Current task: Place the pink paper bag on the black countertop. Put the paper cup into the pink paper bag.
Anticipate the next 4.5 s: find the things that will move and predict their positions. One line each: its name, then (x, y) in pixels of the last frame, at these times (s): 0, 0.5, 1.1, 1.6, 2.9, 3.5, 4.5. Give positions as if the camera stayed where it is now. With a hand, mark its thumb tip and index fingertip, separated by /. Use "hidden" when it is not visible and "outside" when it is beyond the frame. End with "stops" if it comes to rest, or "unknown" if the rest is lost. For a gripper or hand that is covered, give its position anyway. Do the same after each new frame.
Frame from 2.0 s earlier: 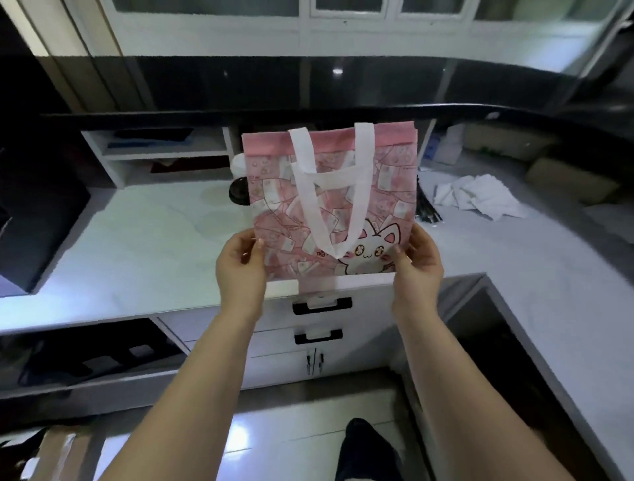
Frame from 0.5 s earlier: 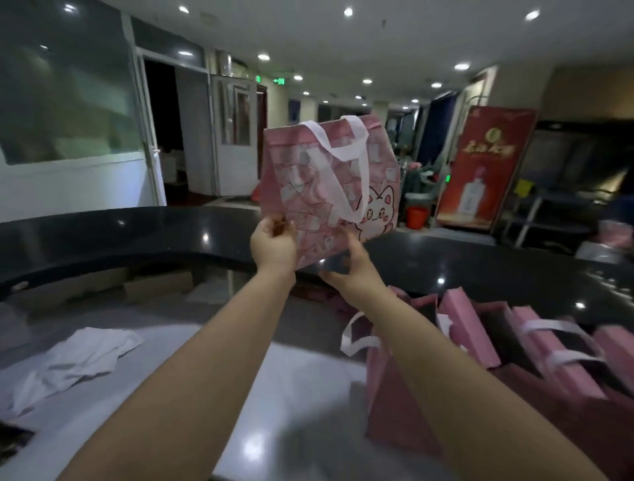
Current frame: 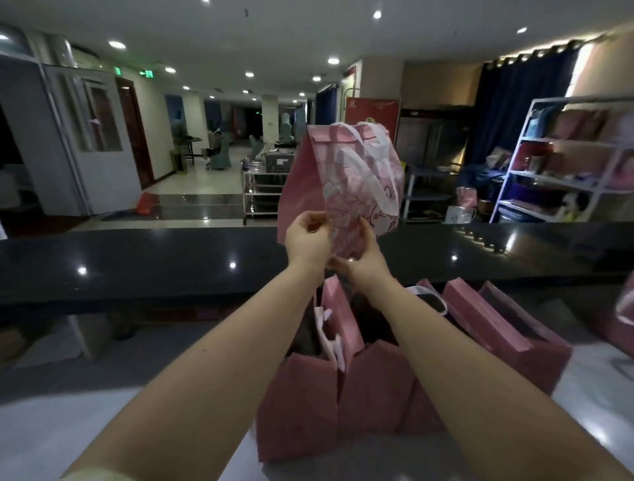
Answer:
pink cat-print bag with white handles: (339, 188) (401, 201) (405, 227) stops
pink cat-print bag with white handles: (297, 392) (297, 392) (297, 392) (297, 392) (297, 392) (297, 392) (226, 423)
left hand: (328, 220)/(330, 218) (423, 217)/(428, 217) (413, 227)/(393, 213) (415, 235)/(403, 227) (380, 252)/(379, 243) (306, 332)/(306, 320) (158, 448)/(167, 429)
right hand: (322, 257)/(353, 217) (421, 243)/(429, 211) (427, 228)/(433, 213) (423, 229)/(431, 224) (397, 251)/(395, 241) (337, 321)/(329, 310) (284, 383)/(285, 337)

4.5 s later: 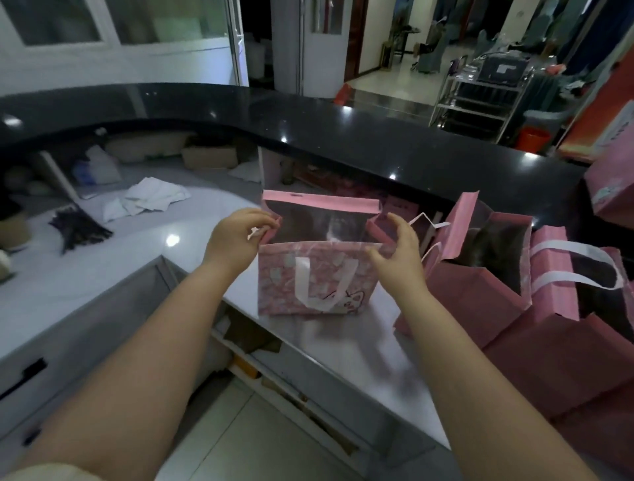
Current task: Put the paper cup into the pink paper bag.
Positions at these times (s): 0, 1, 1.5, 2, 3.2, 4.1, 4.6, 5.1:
pink cat-print bag with white handles: (319, 260) (178, 287) (11, 277) outside outside outside stops
left hand: (269, 232)/(277, 224) (80, 327)/(78, 319) outside outside outside outside outside outside
right hand: (368, 247)/(388, 213) (222, 250)/(215, 250) (42, 237)/(25, 232) outside outside outside outside outside

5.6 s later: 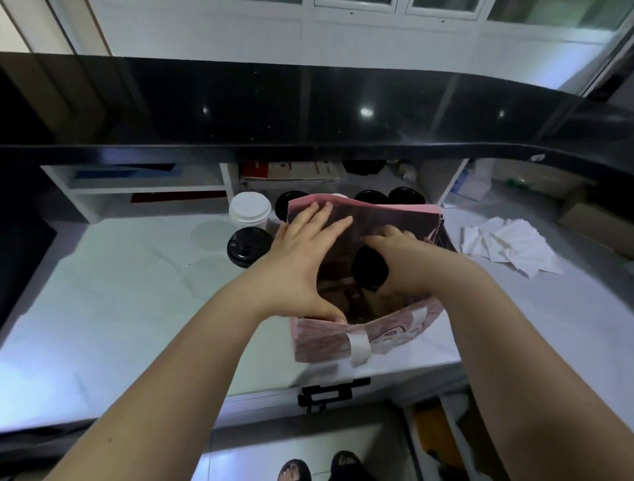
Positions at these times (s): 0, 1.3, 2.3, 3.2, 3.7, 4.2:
pink cat-print bag with white handles: (362, 298) (378, 292) (363, 288) stops
brown paper cup with black lid: (369, 269) (349, 287) stops
brown paper cup with black lid: (406, 197) (406, 197) (406, 197) (405, 206) (409, 196) (459, 138)
left hand: (346, 319)/(351, 214) (360, 329)/(345, 226) (358, 182)/(357, 162) (384, 204)/(399, 188) (385, 195)/(399, 176) (408, 175)/(416, 155)
right hand: (375, 291)/(357, 237) (336, 315)/(318, 268) (427, 202)/(411, 185) (413, 212)/(400, 185) (410, 207)/(402, 170) (456, 157)/(463, 88)

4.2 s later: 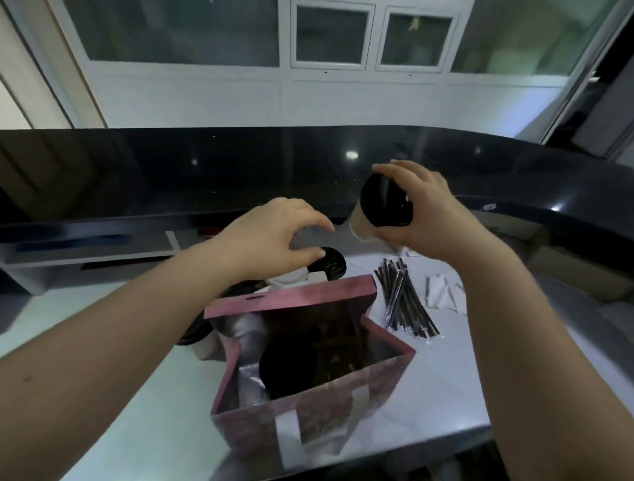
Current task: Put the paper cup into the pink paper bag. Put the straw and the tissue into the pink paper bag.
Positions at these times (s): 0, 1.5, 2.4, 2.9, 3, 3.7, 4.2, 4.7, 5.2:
brown paper cup with black lid: (380, 207) (329, 344) hidden hidden hidden hidden hidden hidden hidden
left hand: (326, 251)/(336, 227) (309, 432)/(307, 296) (314, 422)/(303, 303) (347, 352)/(347, 325) (387, 359)/(381, 338) (457, 373)/(459, 347) (402, 334)/(389, 304) (389, 330)/(381, 300) (407, 319)/(397, 288)
right hand: (375, 229)/(375, 162) (338, 376)/(325, 307) (312, 382)/(312, 328) (382, 335)/(377, 322) (417, 356)/(411, 338) (503, 380)/(494, 359) (436, 340)/(428, 326) (395, 303)/(404, 305) (425, 298)/(435, 306)

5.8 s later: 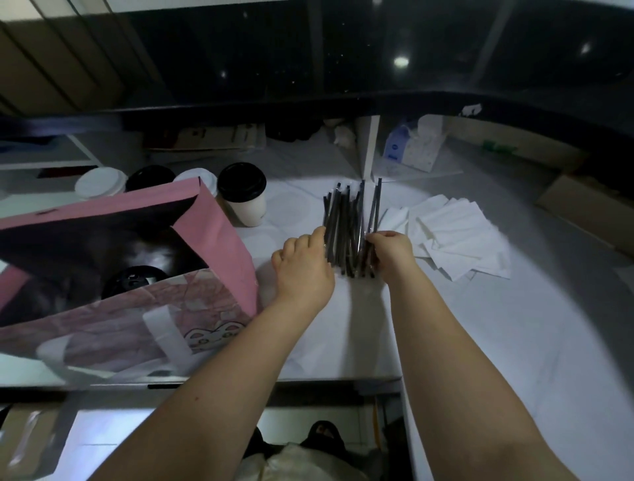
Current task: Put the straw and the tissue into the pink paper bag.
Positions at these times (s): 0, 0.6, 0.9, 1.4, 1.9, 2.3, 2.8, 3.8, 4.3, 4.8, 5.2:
pink cat-print bag with white handles: (129, 283) (129, 283) (129, 283) (129, 283) (162, 285) (185, 281) (190, 276) stops
wrapped black straws: (371, 223) (380, 198) (342, 141) (25, 153) (104, 233) hidden hidden hidden hidden hidden hidden
white tissue: hidden hidden hidden hidden hidden hidden hidden (456, 227) (453, 225) (517, 211) (396, 183)
left hand: (321, 259)/(317, 221) (332, 239)/(332, 197) (307, 191)/(302, 151) (54, 269)/(53, 236) (34, 303)/outside (27, 275)/(1, 204) (203, 245)/(218, 198) (414, 245)/(420, 223) (412, 241)/(417, 220) (420, 219)/(426, 190) (337, 181)/(346, 140)
right hand: (369, 238)/(368, 240) (374, 216)/(367, 223) (345, 172)/(326, 179) (46, 193)/(43, 195) (123, 233)/(119, 223) (116, 235)/(105, 217) (264, 242)/(255, 219) (460, 252)/(461, 232) (453, 239)/(457, 236) (507, 215)/(506, 220) (397, 178)/(394, 160)

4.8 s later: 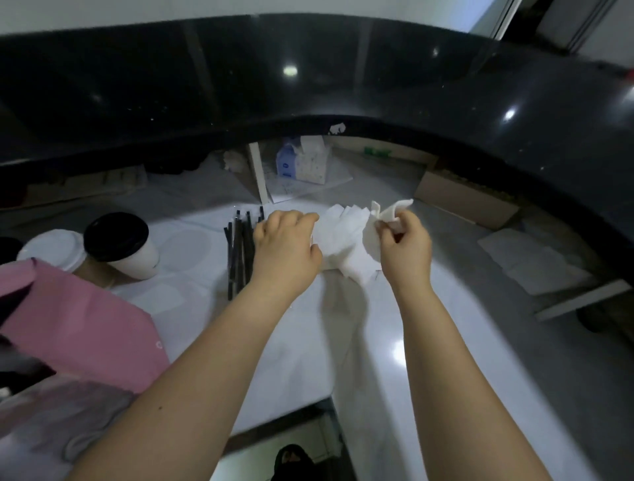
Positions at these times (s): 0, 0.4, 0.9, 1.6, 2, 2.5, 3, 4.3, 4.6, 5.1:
pink cat-print bag with white handles: (69, 362) (69, 362) (69, 362) (69, 362) (92, 357) (117, 360) (111, 357) (130, 367) (142, 362) (131, 364)
white tissue: (389, 218) (262, 228) outside hidden hidden hidden hidden hidden hidden hidden
left hand: (312, 241)/(313, 212) (201, 236)/(202, 191) outside outside outside outside outside outside outside outside
right hand: (384, 223)/(384, 227) (262, 222)/(256, 205) outside outside (2, 388)/(46, 333) (58, 376)/(47, 380) (46, 360)/(23, 357) outside (20, 376)/(8, 378) (32, 366)/(29, 367)

